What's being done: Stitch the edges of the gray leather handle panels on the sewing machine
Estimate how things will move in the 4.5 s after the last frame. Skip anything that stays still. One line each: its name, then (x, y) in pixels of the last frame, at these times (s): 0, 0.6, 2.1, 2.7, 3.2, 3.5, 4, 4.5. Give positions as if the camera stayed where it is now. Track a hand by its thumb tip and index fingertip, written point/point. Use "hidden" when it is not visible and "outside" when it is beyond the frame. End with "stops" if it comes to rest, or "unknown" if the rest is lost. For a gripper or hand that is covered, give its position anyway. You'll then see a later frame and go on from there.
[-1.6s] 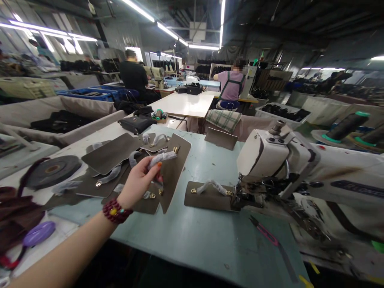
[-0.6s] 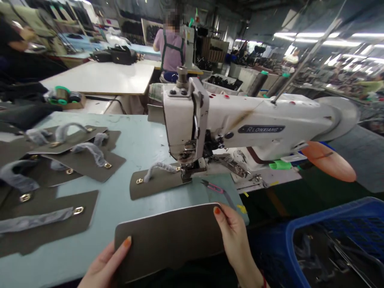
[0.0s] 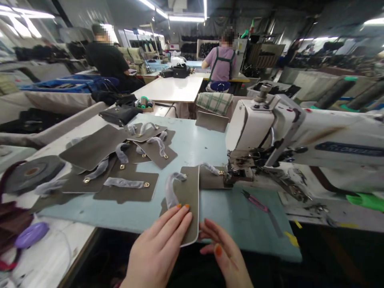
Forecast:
gray leather panel with wrapped handle: (182, 200) (187, 207) (220, 175) (215, 171) (215, 167) (215, 167) (212, 160) (206, 154)
left hand: (180, 237)/(191, 215) (195, 232)/(201, 222) (229, 165)/(226, 164) (225, 177)/(221, 180) (226, 175)/(225, 179) (225, 173)/(223, 175) (224, 172)/(221, 172) (224, 172)/(221, 177)
right hand: (215, 240)/(205, 221) (216, 242)/(205, 233) (228, 178)/(223, 191) (228, 179)/(224, 188) (228, 177)/(223, 188) (227, 176)/(222, 186) (227, 180)/(221, 189) (231, 183)/(224, 191)

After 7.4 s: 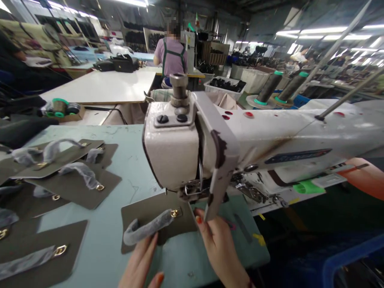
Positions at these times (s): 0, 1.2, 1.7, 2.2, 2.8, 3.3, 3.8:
gray leather panel with wrapped handle: (157, 220) (146, 220) (143, 215) (141, 219) (145, 219) (152, 214) (159, 200)
right hand: (201, 217)/(194, 213) (186, 202)/(182, 218) (196, 208)/(181, 216) (185, 211)/(177, 223) (185, 209)/(176, 216) (185, 199)/(180, 215) (185, 195)/(180, 214)

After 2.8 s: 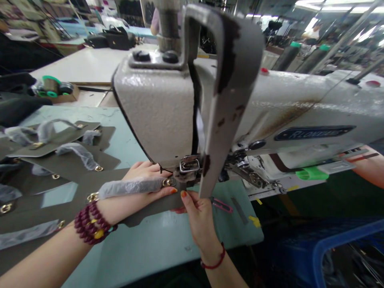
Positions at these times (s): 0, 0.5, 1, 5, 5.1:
gray leather panel with wrapped handle: (141, 198) (149, 194) (156, 181) (152, 235) (160, 240)
left hand: (174, 185)/(169, 185) (172, 177)/(175, 174) (156, 198)/(158, 188) unknown
right hand: (182, 191)/(173, 197) (182, 181)/(177, 197) (182, 177)/(177, 196) (175, 185)/(179, 203) (177, 185)/(181, 202)

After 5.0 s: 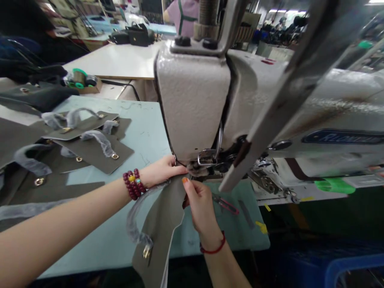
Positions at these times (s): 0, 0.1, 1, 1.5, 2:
gray leather panel with wrapped handle: (161, 224) (168, 229) (180, 233) (182, 225) (183, 212)
right hand: (185, 180)/(188, 197) (187, 180)/(190, 197) (192, 217)/(185, 229) (194, 211)/(190, 229) (194, 192)/(194, 211)

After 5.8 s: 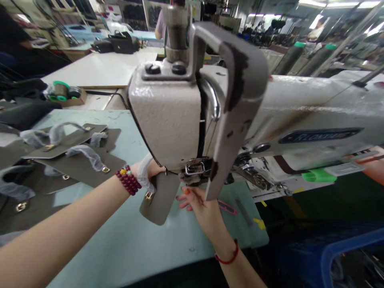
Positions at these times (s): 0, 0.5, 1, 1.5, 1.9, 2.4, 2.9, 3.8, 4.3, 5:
gray leather panel with wrapped handle: (163, 192) (172, 199) (174, 197) (176, 196) (176, 193) (177, 193) (177, 194) (178, 192) (179, 195) (164, 192)
right hand: (186, 188)/(180, 192) (183, 186)/(179, 195) (183, 188)/(181, 198) (184, 185)/(184, 198) (185, 183)/(187, 197) (184, 186)/(187, 201) (196, 183)/(198, 195) (194, 182)/(191, 191) (191, 187)/(188, 197) (186, 195)/(183, 207)

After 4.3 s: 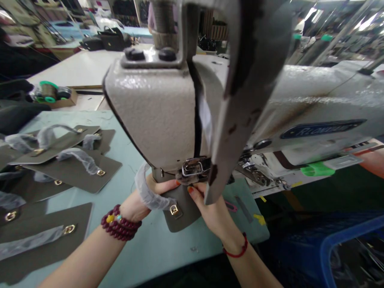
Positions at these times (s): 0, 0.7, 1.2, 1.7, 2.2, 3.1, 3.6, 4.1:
gray leather panel with wrapped handle: (178, 196) (162, 194) (166, 194) (168, 195) (168, 195) (159, 179) (153, 174) (155, 196)
left hand: (182, 181)/(183, 168) (152, 196)/(159, 188) (178, 203)/(181, 217) unknown
right hand: (190, 187)/(187, 198) (185, 195)/(183, 208) (186, 206)/(185, 219) (188, 199)/(182, 218) (189, 202)/(184, 216) (186, 184)/(180, 196) (187, 194)/(183, 207) (195, 193)/(191, 202)

